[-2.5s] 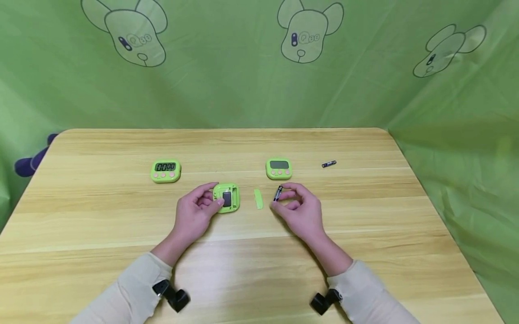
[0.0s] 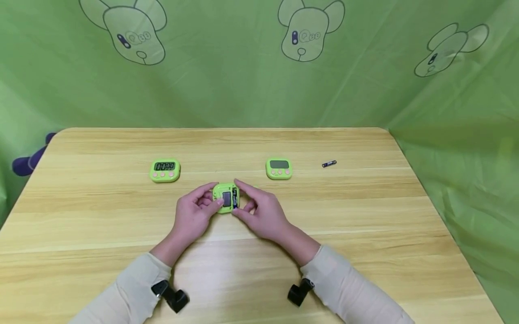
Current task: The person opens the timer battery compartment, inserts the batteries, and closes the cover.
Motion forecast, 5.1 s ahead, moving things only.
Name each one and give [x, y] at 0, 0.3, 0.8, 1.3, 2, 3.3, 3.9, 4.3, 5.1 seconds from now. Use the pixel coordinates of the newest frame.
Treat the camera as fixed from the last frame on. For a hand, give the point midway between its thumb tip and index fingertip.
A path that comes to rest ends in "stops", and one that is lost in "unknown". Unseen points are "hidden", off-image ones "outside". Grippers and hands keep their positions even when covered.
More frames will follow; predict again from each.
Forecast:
green battery cover: [258, 198] [258, 198] [258, 198] [258, 198] [254, 196] [240, 197] stops
right hand: [247, 196] [246, 196] [248, 195] [263, 193] [268, 193] [254, 198] stops

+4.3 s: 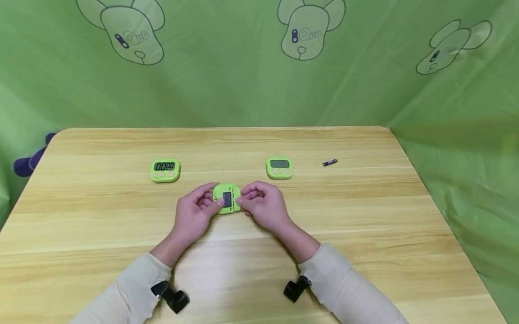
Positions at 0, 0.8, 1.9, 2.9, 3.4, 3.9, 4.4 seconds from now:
green digital timer: [227, 199] [226, 199] [226, 201] [225, 190] [224, 187] [223, 173] [223, 169]
left hand: [235, 192] [235, 192] [235, 193] [228, 187] [228, 188] [227, 174] [227, 171]
right hand: [252, 197] [251, 198] [250, 195] [246, 194] [249, 184] [246, 173] [247, 167]

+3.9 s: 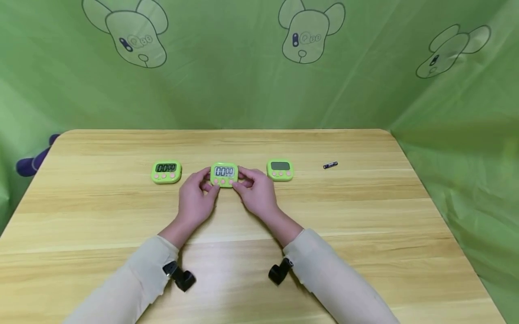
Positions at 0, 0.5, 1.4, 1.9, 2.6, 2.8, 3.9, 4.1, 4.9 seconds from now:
green digital timer: [280, 170] [280, 170] [280, 170] [280, 170] [281, 170] [282, 173] [271, 192] [270, 192] [266, 204]
left hand: [228, 175] [227, 173] [261, 193] [281, 179] [285, 171] [284, 173] [275, 193] [273, 191] [275, 198]
right hand: [247, 175] [248, 168] [279, 199] [308, 179] [303, 169] [303, 172] [290, 199] [289, 200] [286, 198]

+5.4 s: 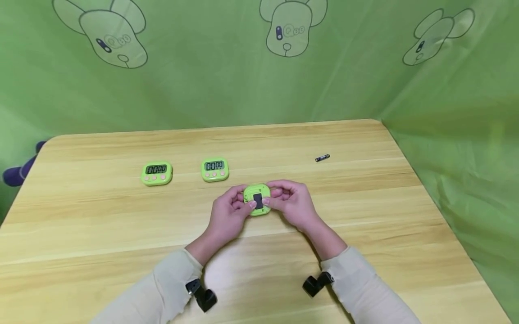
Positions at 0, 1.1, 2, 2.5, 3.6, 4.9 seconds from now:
small black battery: [323, 157] [323, 157] [323, 157] [323, 157] [323, 158] [306, 173]
green battery cover: [266, 197] [268, 196] [281, 190] stops
right hand: [277, 193] [279, 194] [294, 189] [298, 183] [334, 157] [317, 173]

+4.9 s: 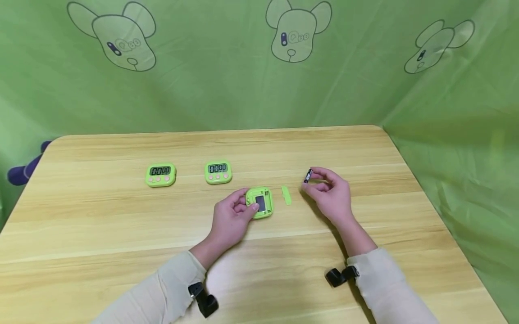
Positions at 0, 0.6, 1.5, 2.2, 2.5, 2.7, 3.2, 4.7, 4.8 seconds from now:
small black battery: [308, 176] [289, 193] [270, 204] stops
green battery cover: [286, 195] [286, 195] [286, 195] [286, 195] [286, 195] [286, 195] [286, 195] [275, 200] [272, 200]
right hand: [319, 177] [302, 195] [283, 207] [282, 204] [282, 203] [282, 202] [297, 193] [287, 200] [286, 199]

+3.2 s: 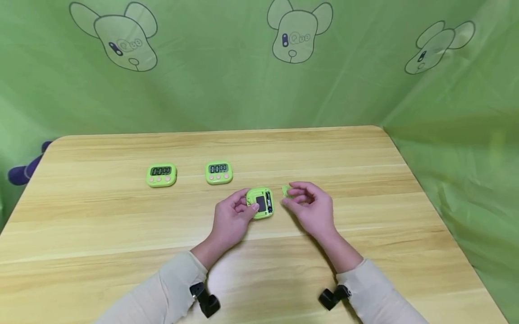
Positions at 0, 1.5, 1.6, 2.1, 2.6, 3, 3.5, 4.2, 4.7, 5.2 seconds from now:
green digital timer: [259, 203] [261, 204] [261, 204] [260, 203] [259, 205] [258, 202] [258, 199] [267, 190] [272, 176] [271, 168]
green battery cover: [286, 193] [276, 200] [273, 200] [270, 202] [269, 204] [268, 201] hidden hidden hidden hidden
left hand: [268, 198] [269, 198] [268, 198] [268, 198] [268, 199] [266, 194] [264, 193] [269, 190] [275, 177] [271, 167]
right hand: [298, 194] [288, 200] [286, 200] [284, 198] [284, 203] [281, 196] [280, 203] [291, 187] [295, 173] [294, 166]

